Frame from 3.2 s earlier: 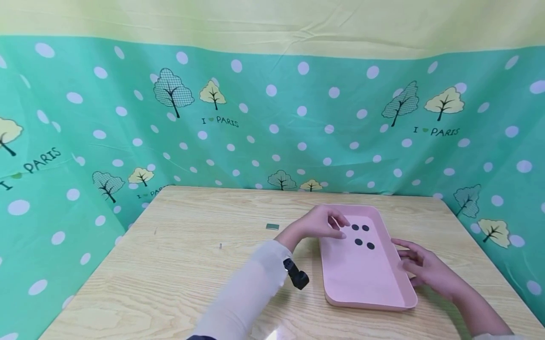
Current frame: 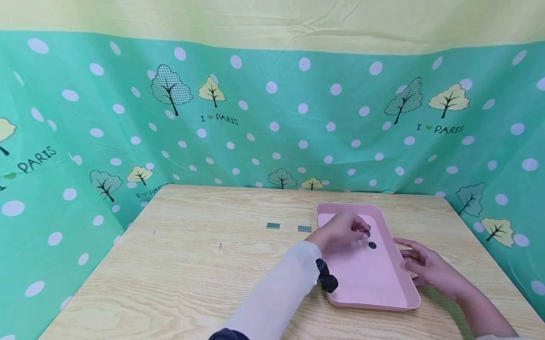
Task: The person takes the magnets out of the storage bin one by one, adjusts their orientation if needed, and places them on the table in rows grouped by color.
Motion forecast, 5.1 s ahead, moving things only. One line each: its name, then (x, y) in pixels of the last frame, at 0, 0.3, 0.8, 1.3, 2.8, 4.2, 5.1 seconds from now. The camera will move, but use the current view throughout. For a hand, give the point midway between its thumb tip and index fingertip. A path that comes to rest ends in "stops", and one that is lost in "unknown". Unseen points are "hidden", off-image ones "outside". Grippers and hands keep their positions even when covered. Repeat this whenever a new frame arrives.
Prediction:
round black magnet: (363, 231) (364, 229) (360, 229) (351, 231) (313, 246) (302, 254) (301, 255)
left hand: (367, 237) (368, 234) (362, 233) (352, 236) (314, 252) (300, 258) (308, 245)

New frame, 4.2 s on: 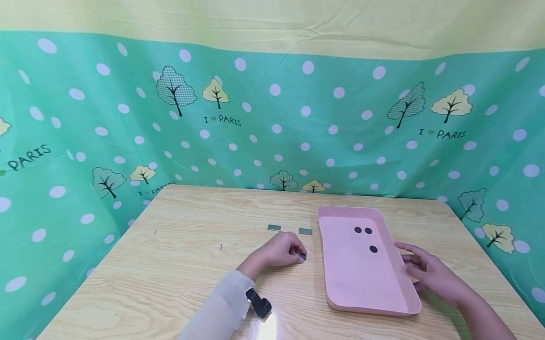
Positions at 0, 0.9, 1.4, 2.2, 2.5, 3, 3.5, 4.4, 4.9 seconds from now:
left hand: (301, 261) (309, 247) (320, 242) (337, 240) (344, 240) (358, 238) (370, 240) (374, 245) (376, 252)

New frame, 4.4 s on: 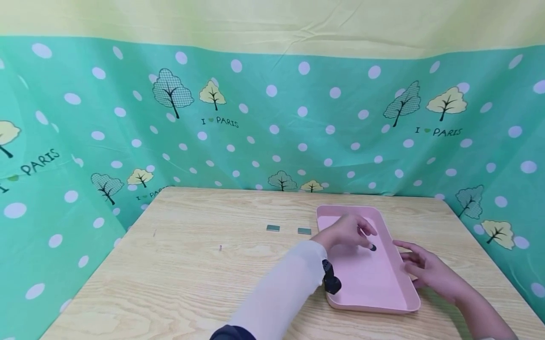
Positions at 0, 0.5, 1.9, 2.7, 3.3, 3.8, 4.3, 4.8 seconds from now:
round black magnet: (373, 247) (373, 247) (374, 249) (374, 240) (367, 237) (356, 235) (344, 235) (331, 237)
left hand: (372, 243) (374, 251) (374, 254) (376, 244) (369, 240) (359, 238) (347, 238) (333, 240)

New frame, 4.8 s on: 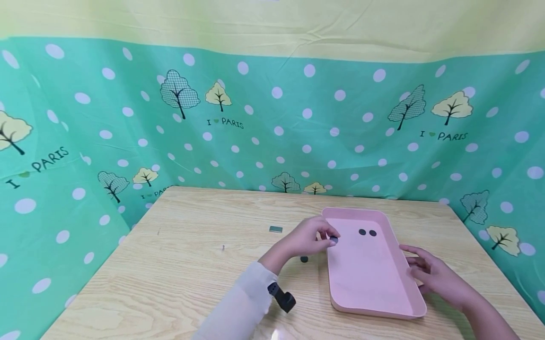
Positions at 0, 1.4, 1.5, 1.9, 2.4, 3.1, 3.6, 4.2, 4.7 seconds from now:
round black magnet: (334, 239) (297, 248) (295, 249) (289, 252) (287, 255) stops
left hand: (336, 242) (297, 251) (295, 253) (289, 257) (286, 260) (292, 250) (306, 244) (329, 241) (344, 240)

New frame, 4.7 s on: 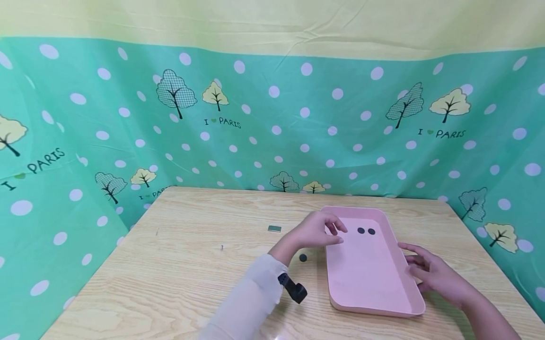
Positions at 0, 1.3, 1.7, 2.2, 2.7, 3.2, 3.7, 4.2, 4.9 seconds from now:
left hand: (342, 239) (364, 236) (366, 233) (362, 234) (361, 236) (362, 242) (364, 240) (368, 236) (368, 234)

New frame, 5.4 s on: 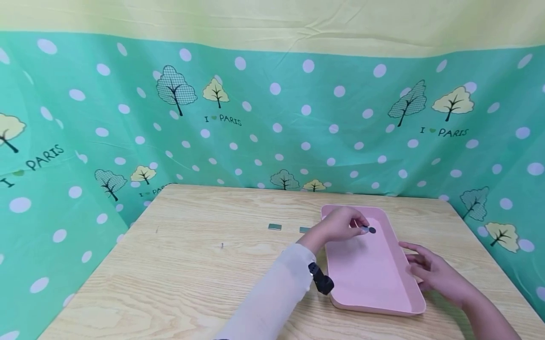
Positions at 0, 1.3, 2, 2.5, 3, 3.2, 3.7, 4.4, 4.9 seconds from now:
round black magnet: (365, 228) (336, 230) (311, 232) (297, 231) (280, 232) (274, 235) (266, 247) (264, 250) (264, 251)
left hand: (366, 232) (336, 234) (311, 235) (297, 235) (280, 236) (274, 238) (265, 251) (263, 253) (269, 243)

